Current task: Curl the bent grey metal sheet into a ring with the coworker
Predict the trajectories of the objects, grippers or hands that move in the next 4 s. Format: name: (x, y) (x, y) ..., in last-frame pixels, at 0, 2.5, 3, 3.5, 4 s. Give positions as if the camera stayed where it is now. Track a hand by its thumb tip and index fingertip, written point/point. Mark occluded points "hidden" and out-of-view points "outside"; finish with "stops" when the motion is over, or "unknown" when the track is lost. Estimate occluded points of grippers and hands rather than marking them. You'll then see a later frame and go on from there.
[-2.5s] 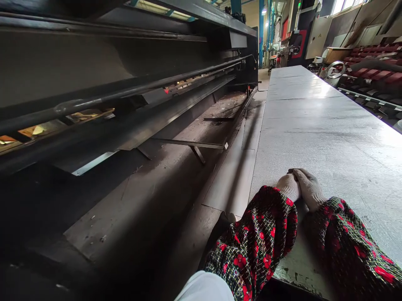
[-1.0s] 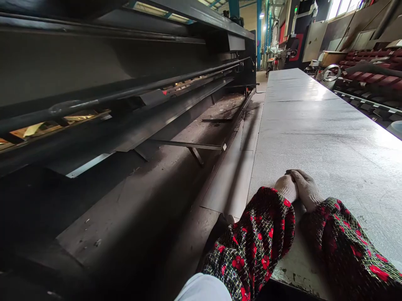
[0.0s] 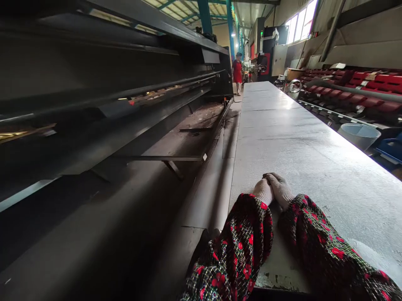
right hand: (268, 175)/(262, 176) (269, 176)/(264, 179) (278, 181)/(272, 178) (339, 272)/(331, 261) (340, 276)/(333, 266)

